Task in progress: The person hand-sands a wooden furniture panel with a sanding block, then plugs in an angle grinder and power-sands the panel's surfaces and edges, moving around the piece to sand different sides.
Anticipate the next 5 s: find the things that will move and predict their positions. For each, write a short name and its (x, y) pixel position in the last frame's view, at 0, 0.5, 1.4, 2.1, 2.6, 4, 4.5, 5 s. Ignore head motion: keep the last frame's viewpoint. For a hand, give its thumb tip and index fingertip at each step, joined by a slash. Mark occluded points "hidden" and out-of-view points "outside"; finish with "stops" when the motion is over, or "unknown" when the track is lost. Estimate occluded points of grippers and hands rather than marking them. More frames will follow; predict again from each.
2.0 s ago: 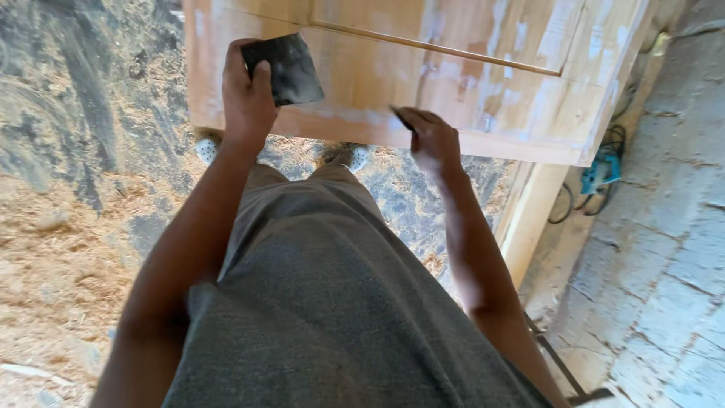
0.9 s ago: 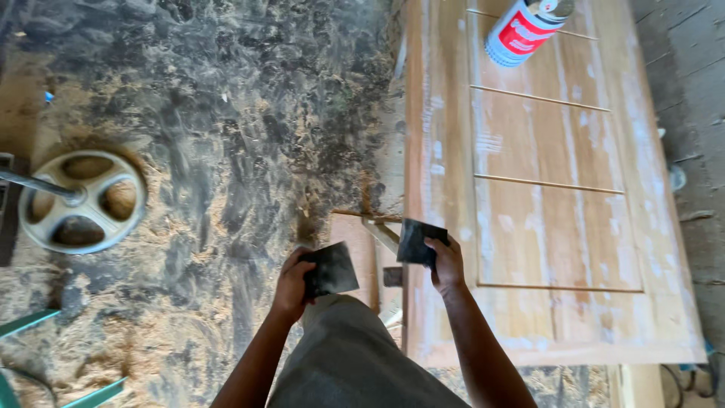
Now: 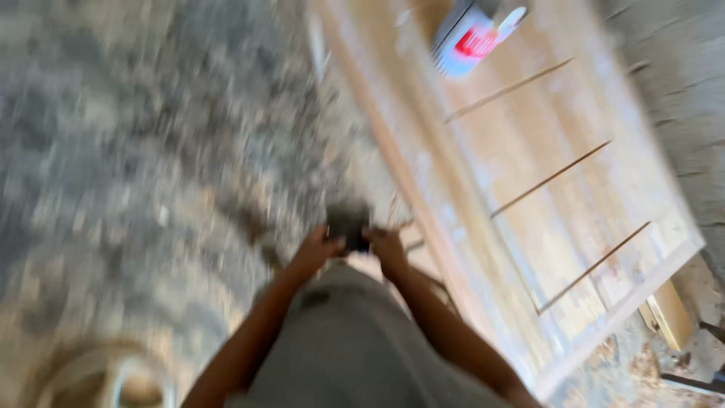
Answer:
dark square scraper blade: (346, 227) (482, 86) (502, 42) (296, 7) outside hidden hidden hidden
dark square scraper blade: (351, 227) (482, 86) (502, 42) (296, 7) outside hidden hidden hidden
red and white filler can with mixing stick: (472, 36) (472, 36) (465, 40) outside outside outside hidden hidden
left hand: (347, 237)/(345, 220) (347, 144)/(349, 147) outside/(458, 17) outside outside outside outside outside
right hand: (359, 227)/(359, 230) (492, 93)/(484, 97) (513, 26)/(496, 26) outside outside outside outside outside

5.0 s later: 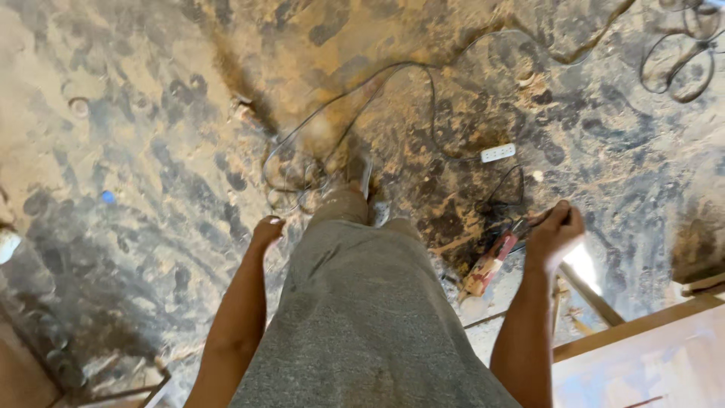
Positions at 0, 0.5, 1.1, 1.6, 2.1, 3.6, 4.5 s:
left hand: (291, 214)/(286, 213) (478, 63)/(489, 51) outside outside outside outside outside
right hand: (564, 203)/(547, 213) (573, 31)/(507, 35) outside outside outside outside outside

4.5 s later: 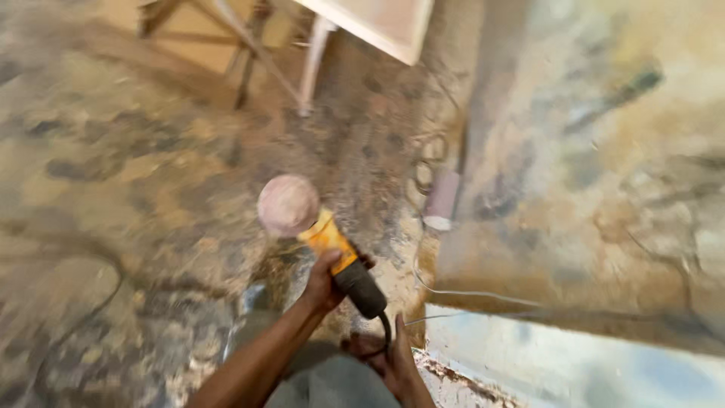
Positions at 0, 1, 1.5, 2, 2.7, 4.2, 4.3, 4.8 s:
orange and black corded angle grinder: (326, 241) (91, 377) (171, 283) outside outside outside outside outside
left hand: (340, 249)/(357, 245) (91, 381)/(84, 350) (176, 272)/(178, 236) outside outside outside outside outside
right hand: (377, 319)/(369, 314) (358, 128)/(346, 128) (158, 189)/(142, 202) (75, 169)/(83, 185) outside (72, 405)/(72, 393) (75, 401)/(72, 389) (83, 396)/(84, 386)

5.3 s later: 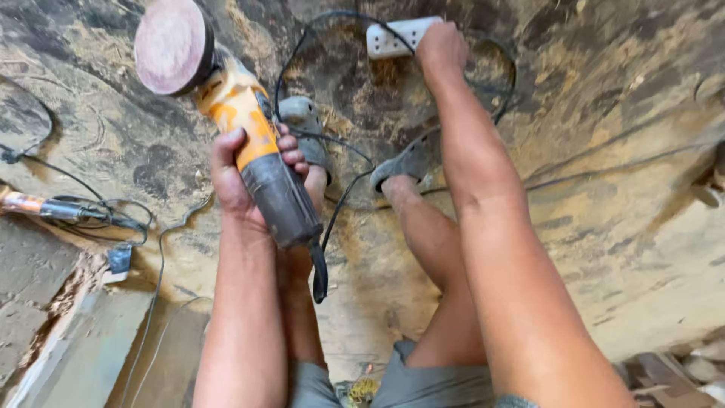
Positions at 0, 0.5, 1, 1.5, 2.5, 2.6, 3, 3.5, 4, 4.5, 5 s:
orange and black corded angle grinder: (245, 125) (248, 107) (250, 109) (257, 121) (249, 114) (254, 118) (304, 135) (498, 385) outside outside outside
left hand: (237, 128)/(280, 125) (245, 121)/(289, 118) (251, 121)/(292, 119) (257, 126)/(295, 125) (253, 126)/(288, 124) (255, 121)/(291, 122) (315, 147)/(336, 146) (497, 389)/(486, 379) outside outside outside
right hand: (437, 31)/(437, 39) (438, 39)/(449, 37) (448, 37)/(449, 39) (448, 43)/(461, 57) (443, 36)/(445, 21) (439, 36)/(442, 24) (434, 94)/(459, 67) outside/(503, 371) outside outside outside

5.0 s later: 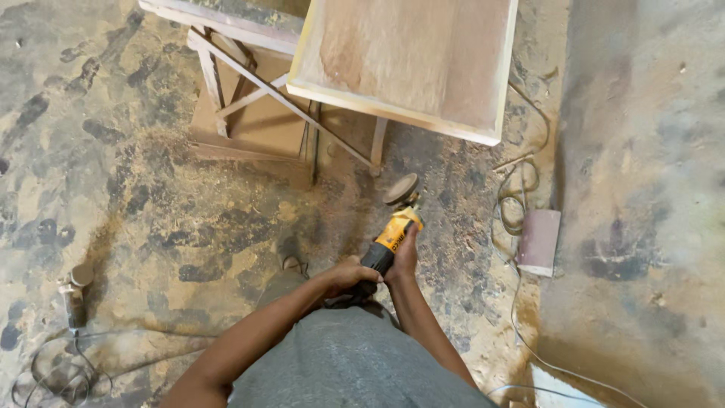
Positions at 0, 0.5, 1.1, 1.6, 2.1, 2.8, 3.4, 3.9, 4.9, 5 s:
orange and black corded angle grinder: (393, 233) (359, 166) (342, 153) (440, 168) (426, 156) (311, 129) (316, 142) (297, 135) (332, 144) (345, 147)
left hand: (381, 278)/(379, 276) (350, 168)/(373, 188) (333, 163)/(346, 170) (436, 163)/(445, 193) (425, 148)/(427, 186) (302, 129)/(325, 148) (309, 146)/(327, 172) (289, 135)/(309, 152) (326, 143)/(342, 174) (338, 143)/(349, 175)
right hand: (420, 224)/(392, 223) (360, 140)/(353, 151) (332, 134)/(335, 148) (442, 147)/(431, 160) (431, 132)/(419, 146) (302, 111)/(306, 129) (308, 122)/(308, 139) (289, 116)/(293, 131) (329, 121)/(323, 137) (345, 126)/(338, 141)

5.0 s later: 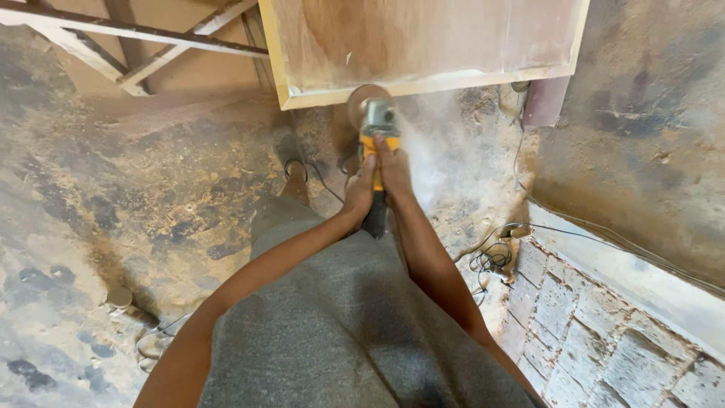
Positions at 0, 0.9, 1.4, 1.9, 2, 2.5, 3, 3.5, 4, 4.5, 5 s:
orange and black corded angle grinder: (378, 150) (405, 141) (370, 149) (446, 137) (433, 131) (337, 121) outside outside (316, 50) outside (327, 25)
left hand: (371, 152)/(383, 169) (398, 142)/(399, 171) (361, 156)/(377, 155) (440, 139)/(439, 173) (427, 134)/(425, 165) (347, 137)/(357, 114) outside (302, 2)/outside (326, 67)/(353, 36) outside (344, 34)/outside
right hand: (377, 130)/(365, 143) (412, 117)/(392, 130) (363, 133)/(359, 140) (456, 113)/(434, 125) (440, 110)/(420, 123) (322, 129)/(332, 129) outside outside/(294, 5) (295, 58)/(314, 60) outside (315, 36)/(324, 36)

